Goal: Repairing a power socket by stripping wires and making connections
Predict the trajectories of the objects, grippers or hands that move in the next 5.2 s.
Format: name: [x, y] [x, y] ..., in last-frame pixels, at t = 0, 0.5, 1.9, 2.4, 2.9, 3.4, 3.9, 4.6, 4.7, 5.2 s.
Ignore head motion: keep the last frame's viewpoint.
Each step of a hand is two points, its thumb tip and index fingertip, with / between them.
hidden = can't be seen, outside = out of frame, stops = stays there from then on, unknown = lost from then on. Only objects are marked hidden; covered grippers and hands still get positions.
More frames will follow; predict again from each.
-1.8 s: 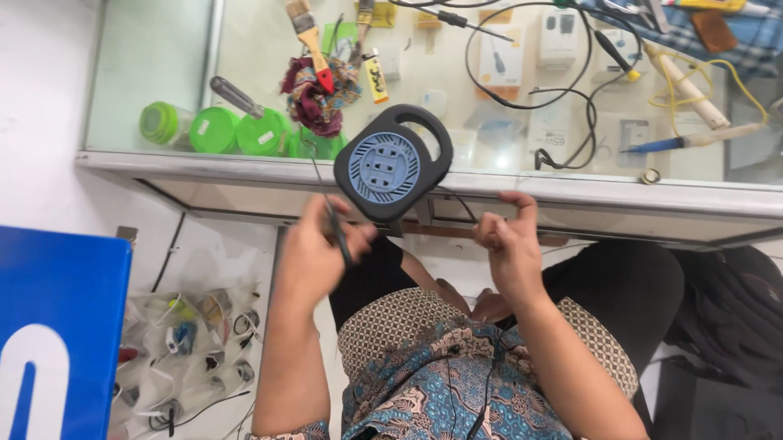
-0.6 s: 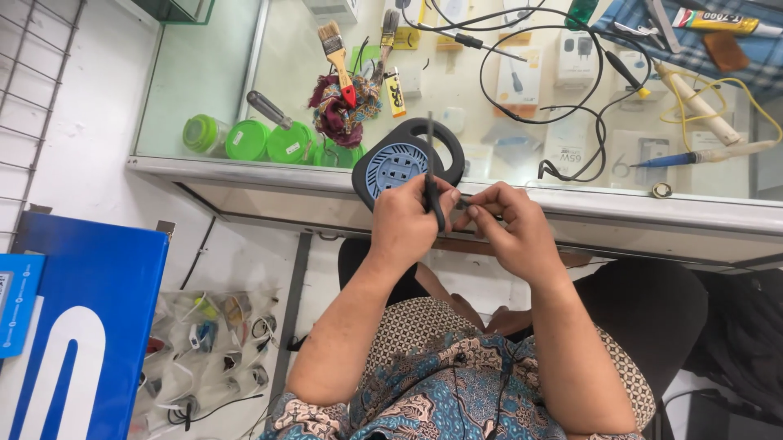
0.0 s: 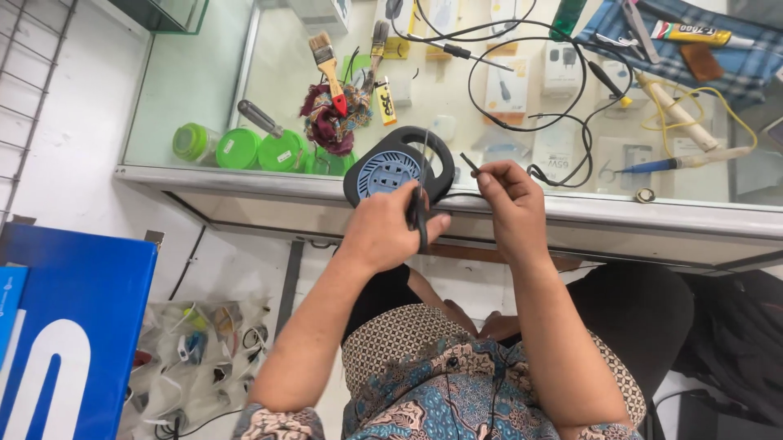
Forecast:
black and green scissors: [421, 196] [435, 200] [418, 195] [433, 202] [433, 204] [434, 205] [436, 204] [437, 204] [437, 204] [381, 202]
short black cord of the socket reel: [475, 183] [462, 182] [461, 193] [452, 199] stops
left hand: [448, 219]/[421, 213] [438, 230]/[423, 213] [429, 221]/[414, 205] [413, 238]/[415, 212] [415, 238]/[419, 220] [421, 239]/[424, 221] [421, 240]/[427, 214] [419, 239]/[425, 215] [420, 239]/[424, 217] [414, 204]/[416, 190]
right hand: [483, 174]/[481, 172] [464, 173]/[463, 171] [464, 188]/[466, 188] [452, 184]/[454, 181] [451, 185]/[453, 181] [450, 184]/[452, 182] [452, 187]/[452, 184] [453, 189]/[453, 186] [454, 189]/[454, 186] [460, 186]/[458, 183]

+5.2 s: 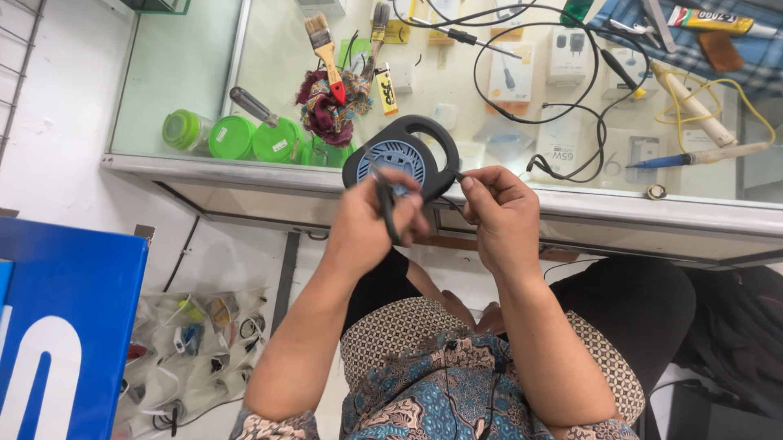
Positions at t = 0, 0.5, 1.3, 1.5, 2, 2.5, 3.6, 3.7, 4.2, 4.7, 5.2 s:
black and green scissors: [384, 198] [407, 169] [401, 174] [410, 176] [428, 176] [445, 188] [369, 85] [361, 75] [357, 125] [405, 207] [411, 207]
short black cord of the socket reel: [461, 193] [447, 198] [447, 198] [448, 196] [449, 196] [447, 204] [478, 200] [484, 199] [471, 195] [433, 200] [429, 200]
left hand: [418, 201]/[420, 186] [441, 181]/[445, 176] [435, 193]/[440, 186] [440, 197]/[443, 190] [441, 194]/[438, 189] [425, 200]/[430, 187] [378, 120]/[367, 116] [357, 102]/[356, 97] [374, 136]/[359, 142] [388, 233]/[386, 215] [388, 239]/[395, 218]
right hand: [465, 181]/[463, 178] [456, 193]/[453, 188] [454, 199]/[450, 197] [454, 199]/[450, 196] [455, 196]/[452, 193] [449, 199]/[445, 197] [483, 178]/[468, 170] [489, 174]/[472, 168] [464, 176]/[457, 166] [427, 176]/[423, 171] [426, 183]/[421, 184]

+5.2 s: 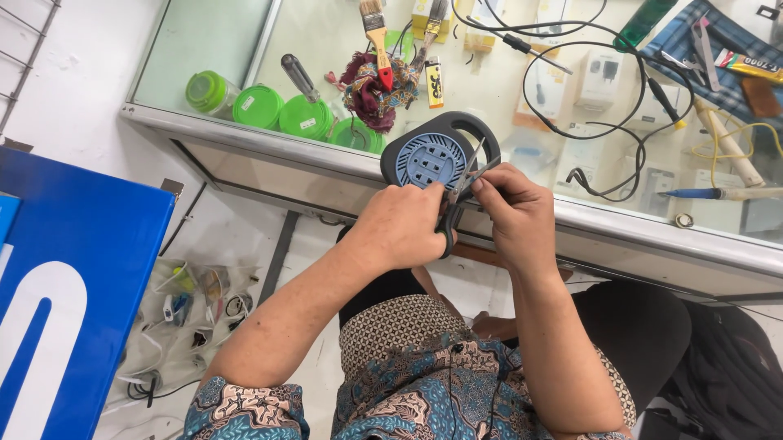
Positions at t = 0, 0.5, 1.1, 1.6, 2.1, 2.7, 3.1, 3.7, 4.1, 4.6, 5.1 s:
black and green scissors: [453, 200] [450, 203] [413, 198] [442, 227] [466, 263] [460, 259] stops
short black cord of the socket reel: [475, 196] [473, 197] [460, 206] [502, 212] [514, 191] [507, 191] [505, 192] [503, 190] stops
left hand: [428, 228]/[433, 209] [425, 234]/[430, 220] [448, 217]/[447, 205] [480, 236]/[479, 233] [467, 293]/[447, 290] [446, 281]/[444, 284] [456, 281]/[447, 289] [444, 277]/[440, 281] [437, 280]/[438, 277] [449, 278]/[439, 284] [444, 281]/[438, 284]
right hand: [474, 179]/[469, 178] [468, 182]/[464, 182] [467, 210]/[457, 198] [497, 214]/[493, 211] [497, 199]/[498, 197] [491, 198]/[491, 201] [488, 200]/[489, 208] [487, 200]/[485, 210] [487, 199]/[486, 208] [501, 191]/[487, 200] [487, 195]/[486, 201]

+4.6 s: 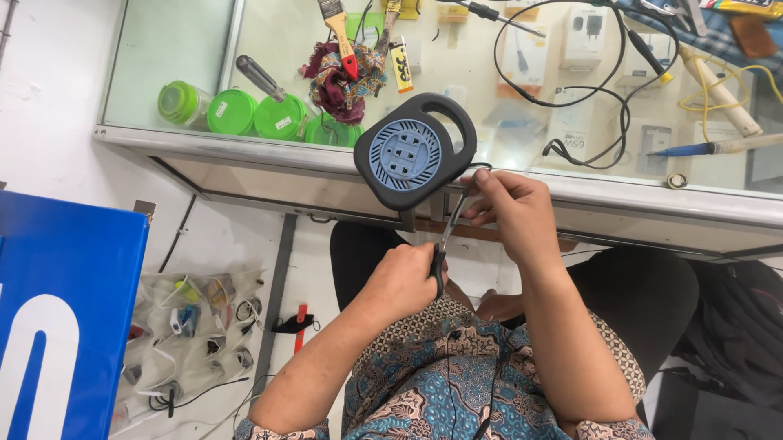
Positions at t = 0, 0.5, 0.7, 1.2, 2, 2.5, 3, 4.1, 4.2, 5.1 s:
black and green scissors: [440, 248] [442, 249] [439, 248] [438, 249] [349, 246] [242, 129] [255, 132] stops
short black cord of the socket reel: [473, 178] [472, 173] [471, 172] [471, 173] [477, 174] [505, 202] stops
long black cable: [623, 101] [623, 101] [623, 101] [623, 101] [623, 101] [623, 101] [623, 101] [627, 155] [648, 160] [600, 136]
left hand: [438, 267]/[430, 274] [433, 270]/[428, 274] [432, 272]/[428, 276] [427, 274]/[429, 272] [371, 263]/[357, 246] [242, 147]/[225, 144] [246, 148]/[228, 134] [612, 141]/[614, 137] [578, 145]/[579, 150] [389, 166]/[396, 188]
right hand: [480, 173]/[468, 184] [468, 178]/[468, 184] [467, 178]/[467, 185] [467, 180]/[466, 187] [474, 169]/[471, 178] [572, 185]/[565, 188] [658, 135]/[654, 119] [618, 165]/[613, 164] [653, 152]/[648, 148] [659, 98]/[643, 87]

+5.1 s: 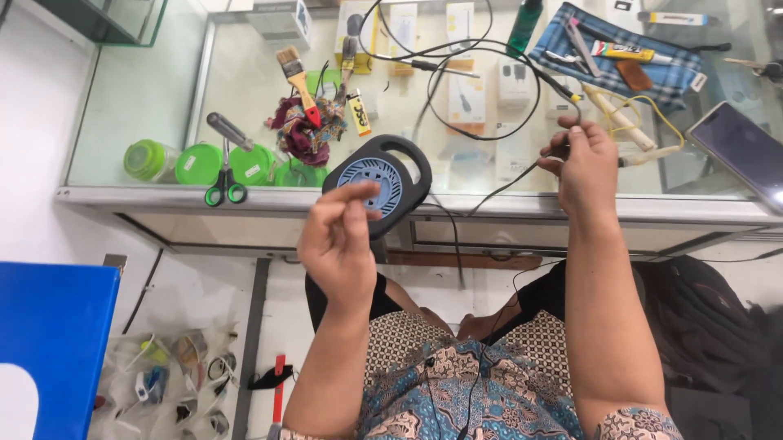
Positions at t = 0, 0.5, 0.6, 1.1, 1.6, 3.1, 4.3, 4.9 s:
black and green scissors: [225, 180] [225, 180] [225, 180] [225, 180] [225, 180] [224, 179] [416, 214] [459, 270]
long black cable: [538, 163] [557, 144] [562, 143] [569, 143] [564, 161] [519, 197] [562, 172] [534, 156]
left hand: [357, 199]/[365, 218] [550, 181]/[542, 150] [560, 154]/[551, 154] [508, 213]/[518, 238] [478, 290]/[483, 304] [228, 190]/[210, 182] [453, 229]/[438, 216] [473, 295]/[458, 284]
right hand: [577, 129]/[564, 121] [572, 126]/[566, 115] [585, 124]/[579, 115] [610, 93]/[604, 81] [609, 96]/[602, 86] [515, 156]/[506, 153] [493, 223]/[504, 200] [502, 188]/[504, 190]

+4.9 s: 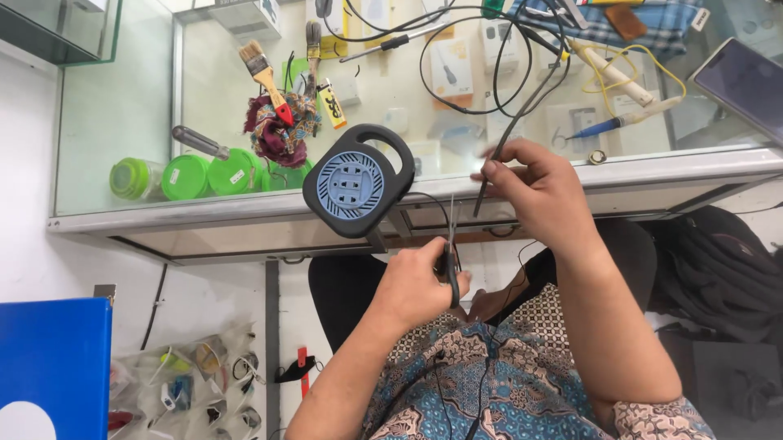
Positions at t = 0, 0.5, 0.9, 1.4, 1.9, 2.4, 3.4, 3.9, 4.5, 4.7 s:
black and green scissors: [450, 254] [455, 253] [454, 255] [453, 254] [449, 251] [446, 251] [424, 266] [388, 198] [374, 190] [394, 182]
long black cable: [514, 125] [504, 131] [500, 131] [503, 134] [500, 137] [497, 140] [522, 132] [540, 163] [519, 163] [516, 166]
left hand: [466, 278]/[451, 269] [459, 276]/[450, 270] [463, 277]/[449, 275] [457, 271]/[445, 274] [444, 270]/[440, 264] [436, 274]/[438, 263] [452, 270]/[445, 260] [431, 199]/[415, 187] [425, 183]/[403, 164] [444, 176]/[420, 158]
right hand: [483, 165]/[486, 166] [477, 169]/[475, 177] [477, 166]/[478, 175] [478, 169]/[481, 177] [475, 173]/[477, 184] [472, 176]/[474, 186] [493, 160]/[494, 166] [477, 211]/[477, 235] [462, 193]/[453, 190] [464, 193]/[455, 188]

